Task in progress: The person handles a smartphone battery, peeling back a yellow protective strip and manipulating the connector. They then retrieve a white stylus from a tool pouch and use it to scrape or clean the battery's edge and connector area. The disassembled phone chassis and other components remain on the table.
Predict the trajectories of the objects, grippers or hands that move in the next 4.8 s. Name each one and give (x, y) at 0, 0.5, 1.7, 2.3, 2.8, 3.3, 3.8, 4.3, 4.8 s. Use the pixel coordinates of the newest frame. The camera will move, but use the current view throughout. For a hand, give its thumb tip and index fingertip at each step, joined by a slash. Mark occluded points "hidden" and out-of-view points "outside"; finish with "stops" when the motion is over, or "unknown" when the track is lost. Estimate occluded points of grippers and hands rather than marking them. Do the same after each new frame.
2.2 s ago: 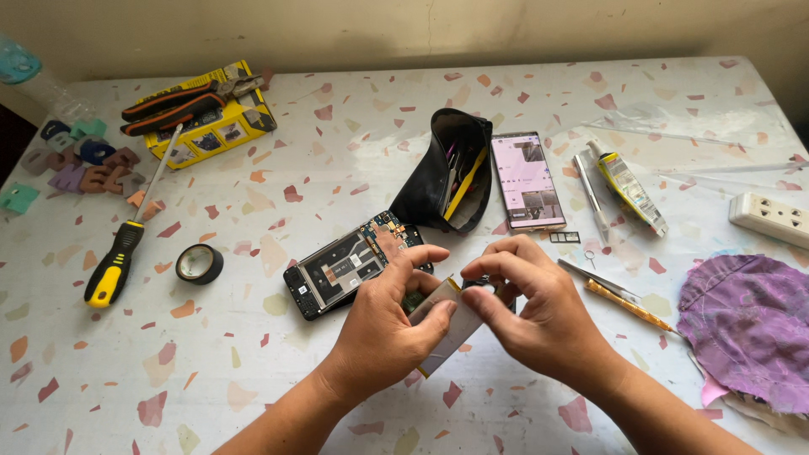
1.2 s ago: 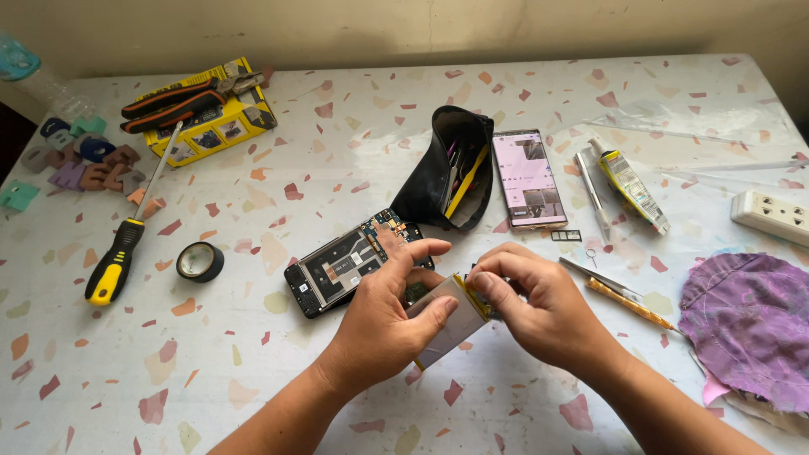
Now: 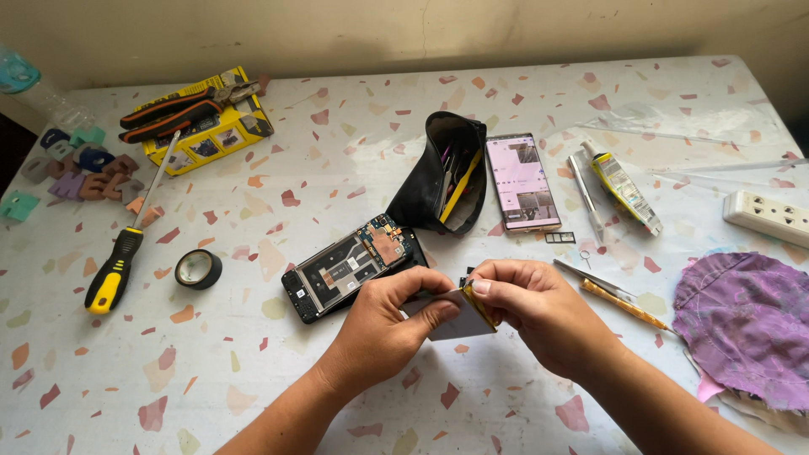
phone battery with yellow tape edges: (449, 315) (445, 306) (435, 287) (428, 281) (428, 281) (431, 278) (435, 278) (432, 273) (428, 279)
left hand: (456, 308)/(456, 302) (455, 305)/(453, 298) (439, 293)/(448, 288) (435, 307)/(454, 309) (431, 312)/(453, 314) (436, 323)/(451, 320) (445, 307)/(455, 291) (419, 302)/(403, 220) (452, 312)/(414, 224)
right hand: (473, 290)/(473, 305) (471, 290)/(469, 298) (466, 295)/(462, 292) (469, 313)/(463, 316) (471, 312)/(467, 310) (474, 310)/(472, 309) (486, 293)/(484, 293) (481, 289)/(479, 285) (468, 296)/(465, 295)

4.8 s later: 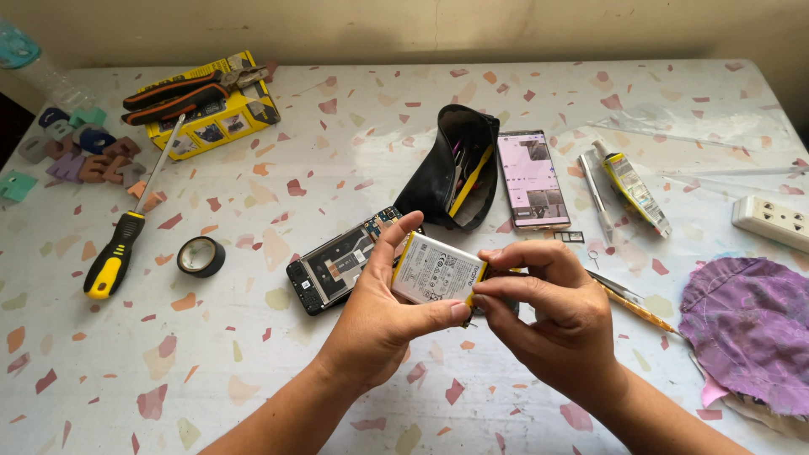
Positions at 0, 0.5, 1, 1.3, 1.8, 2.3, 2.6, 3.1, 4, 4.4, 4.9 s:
phone battery with yellow tape edges: (439, 276) (440, 280) (442, 280) (445, 281) (444, 295) (452, 298) (455, 300) (447, 293) (438, 289) (450, 295) (453, 311)
left hand: (463, 310)/(424, 219) (466, 316)/(437, 231) (467, 313)/(436, 234) (469, 314)/(440, 241) (463, 304)/(445, 290) (451, 316)/(461, 251) (458, 319)/(465, 252) (449, 310)/(460, 258) (449, 288)/(437, 268) (460, 300)/(448, 281) (466, 303)/(472, 293)
right hand: (480, 294)/(478, 293) (489, 282)/(488, 278) (498, 274)/(493, 272) (508, 270)/(502, 268) (505, 268)/(505, 250) (496, 261)/(487, 261) (494, 262)/(486, 261) (502, 260)/(491, 253) (499, 289)/(491, 290) (502, 283)/(492, 279) (481, 293)/(482, 300)

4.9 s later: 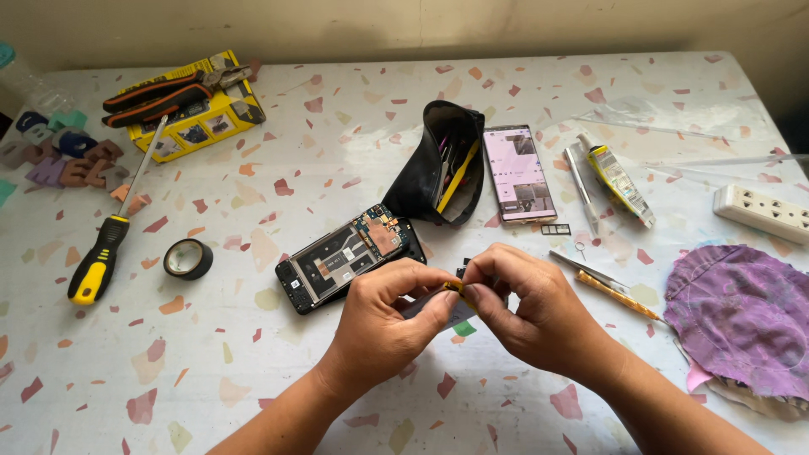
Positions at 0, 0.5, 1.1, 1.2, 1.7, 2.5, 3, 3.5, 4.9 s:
phone battery with yellow tape edges: (442, 305) (431, 306) (437, 289) (443, 290) (450, 290) (433, 274) (433, 272) (436, 271) (440, 272)
left hand: (454, 296)/(460, 286) (442, 291)/(448, 291) (441, 281)/(447, 270) (445, 286)/(453, 274) (450, 283)/(453, 263) (441, 261)/(434, 274) (429, 258)/(430, 265) stops
right hand: (469, 285)/(471, 292) (460, 286)/(459, 289) (481, 286)/(476, 270) (499, 263)/(491, 258) (474, 283)/(461, 283) (447, 264)/(443, 266) (448, 265)/(446, 266) (454, 264)/(450, 266) (454, 262)/(453, 269)

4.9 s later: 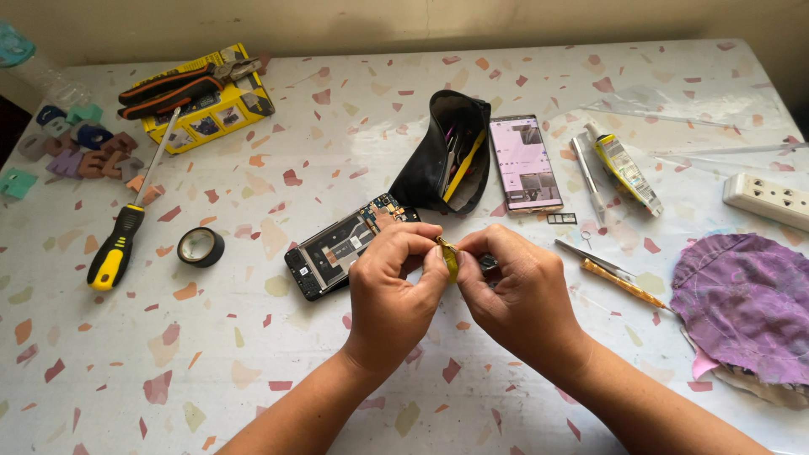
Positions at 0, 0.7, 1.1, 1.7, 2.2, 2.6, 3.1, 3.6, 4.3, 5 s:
phone battery with yellow tape edges: (446, 259) (443, 250) (443, 251) (448, 253) (444, 261) (445, 266) (450, 264) (501, 357) (483, 361) (483, 361)
black tool pouch: (449, 155) (449, 155) (449, 155) (449, 155) (449, 155) (449, 155) (449, 155) (449, 155) (440, 146) (451, 138)
left hand: (436, 248)/(438, 255) (431, 243)/(435, 246) (438, 237)/(434, 246) (432, 233)/(431, 243) (436, 242)/(436, 253) (431, 249)/(431, 259) (441, 248)/(442, 252) (489, 343)/(490, 345) (459, 238)/(472, 204) (417, 190)/(424, 163)
right hand: (460, 249)/(460, 256) (457, 263)/(447, 263) (455, 263)/(456, 264) (468, 251)/(466, 209) (452, 257)/(456, 219) (453, 259)/(458, 219) (463, 267)/(468, 221) (518, 219)/(503, 208) (489, 165)/(442, 162) (564, 158)/(538, 161)

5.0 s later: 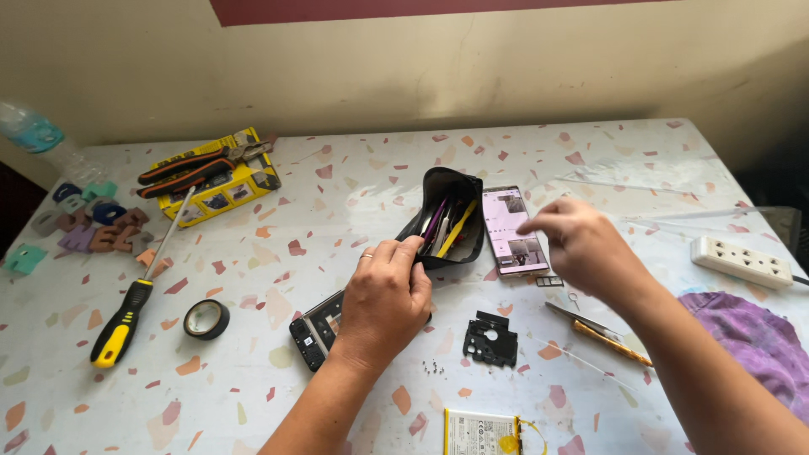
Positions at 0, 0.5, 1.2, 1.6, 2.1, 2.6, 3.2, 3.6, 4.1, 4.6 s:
left hand: (414, 264)/(420, 239) (413, 265)/(419, 239) (403, 264)/(414, 243) (407, 266)/(416, 256) (411, 272)/(416, 253) (417, 273)/(416, 252) (405, 266)/(405, 249) (413, 271)/(413, 254) (414, 276)/(416, 273) (410, 271)/(415, 256)
right hand: (544, 231)/(521, 233) (556, 266)/(531, 272) (485, 213)/(469, 207) (452, 234)/(439, 230) (495, 268)/(442, 255) (494, 287)/(448, 267) (463, 237)/(446, 230) (482, 249)/(449, 231) (490, 261)/(467, 252) (476, 235)/(466, 235)

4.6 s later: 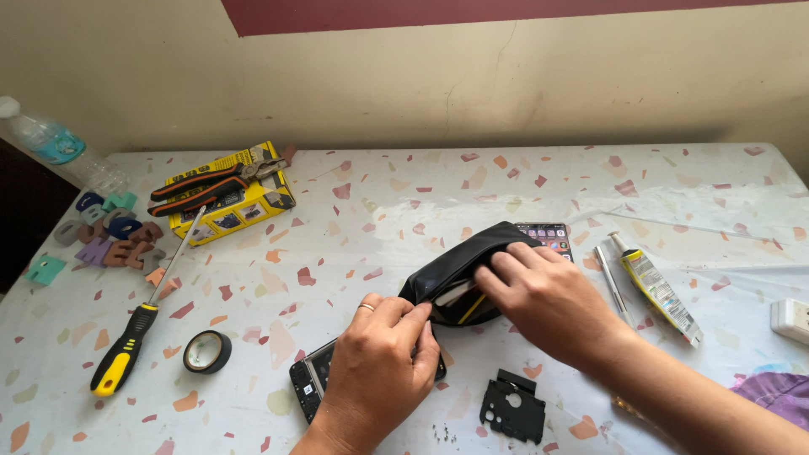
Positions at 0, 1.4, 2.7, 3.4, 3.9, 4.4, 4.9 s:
black tool pouch: (465, 272) (464, 270) (489, 265) (464, 261) stops
white stylus-like craft knife: (613, 288) (613, 288) (613, 288) (623, 275) (603, 441) outside (670, 454)
left hand: (423, 325)/(429, 307) (418, 322)/(427, 307) (483, 299)/(475, 225) (528, 348)/(519, 293) outside outside outside
right hand: (503, 281)/(492, 281) (497, 295)/(461, 286) (740, 266)/(691, 252) (621, 318)/(616, 291) (570, 447)/(560, 432) outside outside/(616, 451)

